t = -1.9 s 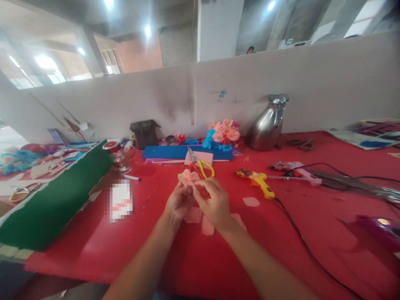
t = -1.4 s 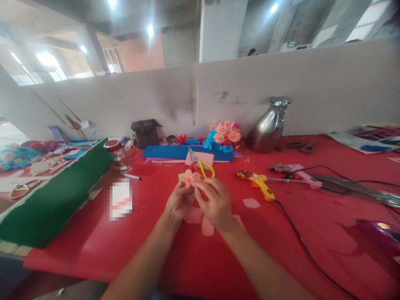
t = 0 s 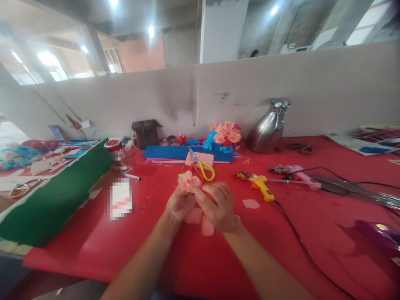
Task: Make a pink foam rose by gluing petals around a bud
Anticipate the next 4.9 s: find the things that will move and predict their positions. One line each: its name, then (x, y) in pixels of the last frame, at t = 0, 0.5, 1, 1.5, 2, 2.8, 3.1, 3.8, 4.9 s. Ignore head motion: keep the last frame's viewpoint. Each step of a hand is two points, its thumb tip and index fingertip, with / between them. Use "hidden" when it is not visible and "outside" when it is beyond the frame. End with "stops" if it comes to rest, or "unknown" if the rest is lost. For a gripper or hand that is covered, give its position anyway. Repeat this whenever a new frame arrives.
pink foam rose: (189, 182) (188, 184) (189, 184) (190, 184) (192, 185) (194, 192) (194, 193) (195, 178) (193, 178)
left hand: (193, 188)/(190, 179) (192, 191)/(189, 184) (193, 189)/(193, 188) (193, 189)/(191, 177) (194, 190)/(194, 182) (192, 192)/(193, 183) (192, 193)/(194, 185) (193, 182)/(191, 179) (193, 184)/(189, 182)
right hand: (199, 194)/(191, 190) (200, 182)/(198, 189) (201, 184)/(201, 193) (202, 183)/(201, 187) (200, 183)/(199, 188) (203, 180)/(204, 189) (202, 182)/(203, 190) (197, 187)/(200, 182) (200, 187)/(197, 182)

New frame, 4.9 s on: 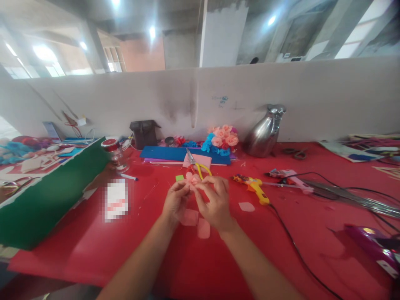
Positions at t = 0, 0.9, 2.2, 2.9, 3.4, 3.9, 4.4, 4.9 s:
right hand: (198, 189)/(195, 184) (199, 188)/(194, 184) (190, 190)/(190, 194) (198, 184)/(196, 189) (202, 181)/(200, 187) (202, 183)/(201, 184) (198, 184)/(198, 185) (198, 189)/(197, 189)

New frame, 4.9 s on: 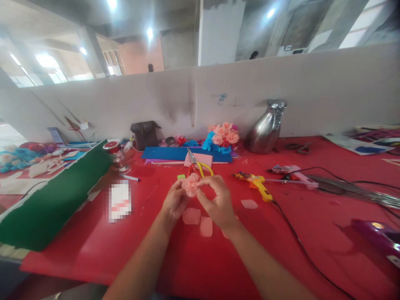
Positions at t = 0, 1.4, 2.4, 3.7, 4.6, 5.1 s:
pink foam rose: (191, 185) (189, 186) (191, 189) (196, 195) stops
left hand: (192, 189)/(188, 182) (191, 190)/(189, 176) (192, 190)/(191, 178) (195, 193)/(197, 187) (196, 197)/(196, 192) (196, 198)/(193, 195)
right hand: (198, 188)/(198, 188) (206, 177)/(206, 187) (200, 182)/(199, 186) (201, 182)/(199, 187) (198, 186)/(201, 192) (198, 187)/(202, 194)

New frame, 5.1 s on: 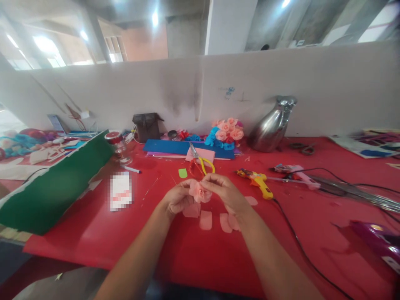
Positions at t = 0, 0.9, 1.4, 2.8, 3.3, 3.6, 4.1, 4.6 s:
pink foam rose: (201, 191) (201, 197) (200, 192) (189, 180) stops
left hand: (198, 192)/(195, 190) (199, 196)/(200, 192) (199, 192)/(198, 188) (190, 184)/(186, 177) (191, 183)/(188, 173) stops
right hand: (201, 182)/(205, 189) (201, 183)/(203, 188) (207, 177)/(209, 183) (210, 174)/(210, 179) (204, 177)/(204, 181) stops

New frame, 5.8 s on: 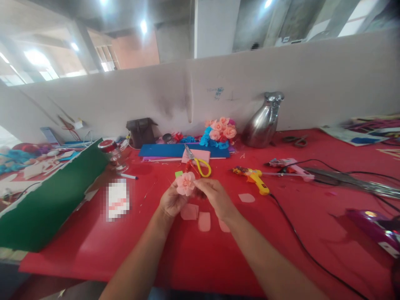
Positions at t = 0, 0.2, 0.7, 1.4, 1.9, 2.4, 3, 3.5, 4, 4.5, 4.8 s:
pink foam rose: (186, 184) (187, 186) (189, 187) (187, 186) (190, 187) (190, 187) (186, 184) (186, 184) (174, 174) (183, 180) (193, 187)
left hand: (187, 188)/(186, 178) (188, 189)/(186, 180) (189, 191)/(185, 184) (187, 190)/(184, 182) (189, 193)/(187, 185) (189, 192)/(185, 185) (187, 190)/(188, 177) (186, 190)/(187, 178) (175, 181)/(172, 175) (182, 187)/(178, 179) (192, 194)/(190, 186)
right hand: (195, 181)/(193, 193) (194, 182)/(195, 188) (196, 181)/(197, 189) (198, 175)/(197, 181) (196, 179)/(195, 184) (196, 182)/(196, 188) (197, 179)/(196, 182) (197, 180)/(198, 188) (190, 197)/(189, 199) (195, 204)/(193, 204) (204, 178)/(202, 181)

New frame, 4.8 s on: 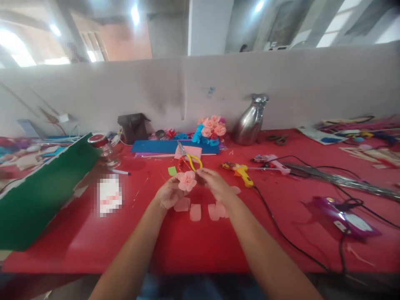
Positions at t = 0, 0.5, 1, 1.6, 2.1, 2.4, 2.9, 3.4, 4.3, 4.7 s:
pink foam rose: (187, 180) (185, 182) (184, 183) (184, 182) (183, 182) (184, 183) (183, 181) (182, 179) (186, 172) (187, 176)
left hand: (186, 187)/(184, 179) (184, 186)/(185, 177) (183, 186)/(184, 178) (185, 186)/(185, 176) (184, 186)/(184, 177) (185, 187)/(186, 178) (184, 186)/(184, 176) (182, 183)/(181, 173) (183, 177)/(182, 174) (187, 182)/(185, 172)
right hand: (197, 171)/(195, 175) (194, 176)/(191, 179) (194, 177)/(193, 179) (193, 177)/(193, 179) (190, 183)/(191, 184) (191, 180)/(192, 183) (194, 177)/(193, 180) (196, 179)/(194, 176) (189, 180)/(190, 176) (194, 179)/(193, 177)

